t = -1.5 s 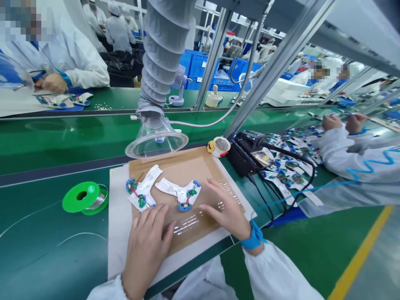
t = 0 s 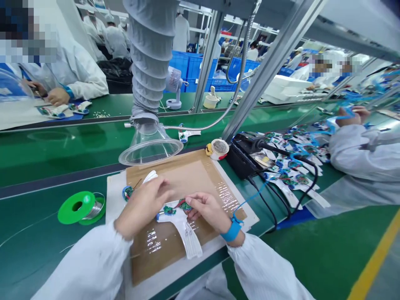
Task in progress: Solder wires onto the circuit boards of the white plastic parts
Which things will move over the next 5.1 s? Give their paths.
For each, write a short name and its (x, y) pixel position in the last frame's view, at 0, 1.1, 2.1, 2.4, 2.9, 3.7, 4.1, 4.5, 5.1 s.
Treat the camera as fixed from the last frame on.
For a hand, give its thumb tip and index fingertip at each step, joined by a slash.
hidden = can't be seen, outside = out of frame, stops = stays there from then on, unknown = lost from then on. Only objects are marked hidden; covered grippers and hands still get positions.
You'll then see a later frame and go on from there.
white Y-shaped plastic part with circuit boards: (179, 219) (179, 200) (178, 198) (171, 197) stops
black soldering iron: (269, 147) (269, 147) (269, 147) (269, 147) (286, 156) (196, 204) stops
left hand: (175, 193)/(171, 190) (185, 208)/(186, 213) (185, 207)/(184, 213) (175, 207)/(179, 214) (179, 206)/(177, 211) (179, 206)/(177, 212) (180, 203)/(179, 208) (179, 204)/(177, 210) (177, 203)/(175, 209)
right hand: (183, 196)/(184, 199) (189, 196)/(186, 193) (228, 174)/(227, 180) (280, 143)/(282, 146) (297, 156)/(294, 155) (189, 202)/(188, 193) (190, 200)/(189, 191) (190, 200)/(187, 190) (189, 199)/(184, 188)

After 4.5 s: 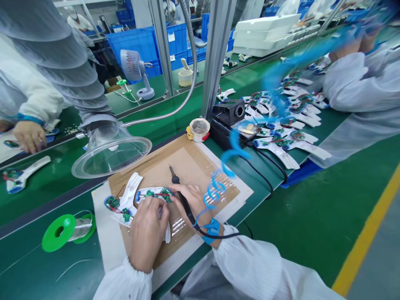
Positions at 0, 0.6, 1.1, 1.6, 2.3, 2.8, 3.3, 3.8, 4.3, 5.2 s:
white Y-shaped plastic part with circuit boards: (155, 196) (150, 199) (146, 200) (145, 202) (145, 202) (144, 203) (144, 203) (144, 202) (142, 202) (47, 191)
black soldering iron: (182, 198) (180, 200) (178, 200) (178, 200) (205, 218) (195, 221) (195, 222) (202, 213) (203, 206) (207, 203)
right hand: (173, 196)/(167, 187) (171, 196)/(164, 187) (170, 197)/(163, 188) (170, 197)/(162, 189) (198, 212)/(193, 210) (186, 216)/(181, 214) (185, 217)/(181, 215) (197, 215)/(193, 203) (199, 206)/(193, 197) (203, 203)/(198, 194)

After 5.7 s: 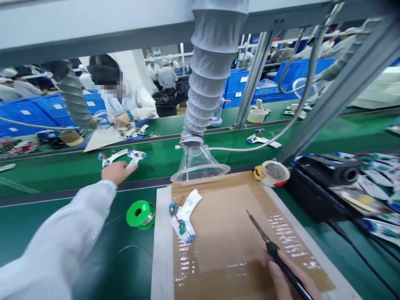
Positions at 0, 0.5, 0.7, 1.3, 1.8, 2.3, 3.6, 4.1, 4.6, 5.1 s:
white Y-shaped plastic part with circuit boards: (134, 158) (270, 144) stops
white Y-shaped plastic part with circuit boards: (184, 214) (184, 214) (184, 214) (184, 214) (195, 221) (200, 218) stops
black soldering iron: (293, 263) (286, 255) (271, 228) (266, 232) (269, 231) (271, 229) (250, 227) (249, 228) (251, 230) (249, 231)
thin silver solder wire: (94, 251) (94, 251) (94, 251) (94, 251) (94, 251) (94, 247) (118, 232) stops
left hand: (138, 163)/(128, 171) (114, 228)/(114, 207) (192, 253)/(169, 215) (190, 232)/(168, 201) (195, 241)/(184, 205) (167, 266)/(168, 265) (192, 218)/(191, 216) (191, 218)/(190, 216) (192, 219)/(191, 217) (193, 221)/(192, 219)

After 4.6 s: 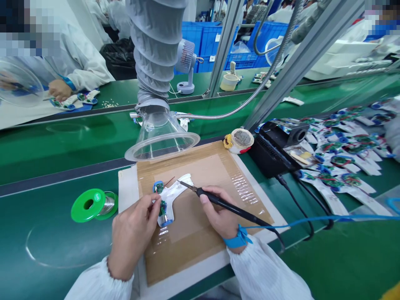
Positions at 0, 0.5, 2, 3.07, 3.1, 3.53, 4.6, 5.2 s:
black soldering iron: (216, 200) (214, 201) (221, 203) (217, 201) (217, 201) (222, 195) (206, 188) (204, 189)
thin silver solder wire: (28, 250) (33, 250) (23, 273) outside outside (17, 258) stops
left hand: (157, 201)/(157, 198) (159, 202)/(158, 200) (144, 241)/(141, 229) (141, 254)/(138, 257) (143, 251)/(141, 256) (152, 223)/(153, 209) (174, 186)/(175, 187) (176, 185)/(176, 187)
right hand: (203, 195)/(202, 190) (201, 197)/(199, 194) (206, 193)/(204, 192) (206, 193)/(203, 192) (206, 192)/(203, 192) (213, 190)/(211, 183) (188, 182)/(191, 175) (186, 183)/(189, 177)

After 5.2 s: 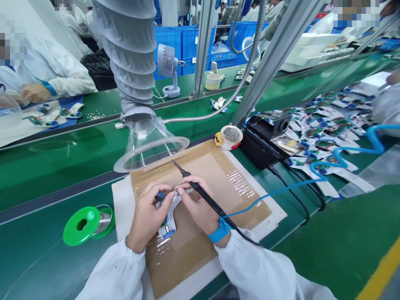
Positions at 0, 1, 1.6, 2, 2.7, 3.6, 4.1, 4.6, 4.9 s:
black soldering iron: (200, 191) (202, 195) (198, 196) (220, 200) (210, 196) (219, 211) (218, 212) (217, 212) (224, 213)
left hand: (172, 191)/(172, 192) (172, 191)/(172, 196) (169, 197)/(170, 201) (170, 198)/(172, 202) stops
right hand: (182, 188)/(183, 181) (180, 202)/(183, 183) (185, 198)/(182, 182) (207, 196)/(203, 187) (197, 189)/(192, 180) (205, 206)/(202, 203) (204, 207)/(201, 204) (204, 207)/(200, 204) (211, 207)/(209, 203)

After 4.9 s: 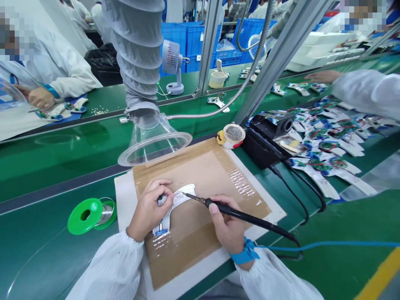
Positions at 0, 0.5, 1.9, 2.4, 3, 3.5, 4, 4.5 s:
white Y-shaped plastic part with circuit boards: (171, 205) (171, 204) (179, 197) stops
black soldering iron: (224, 208) (218, 202) (209, 193) (209, 193) (213, 193) (218, 206) (216, 206) (222, 206)
right hand: (211, 202)/(209, 199) (206, 199)/(204, 192) (197, 188)/(195, 179) (196, 190)/(194, 180) (202, 189)/(199, 182) (205, 201)/(202, 196) (204, 201)/(201, 196) (209, 200)/(206, 195)

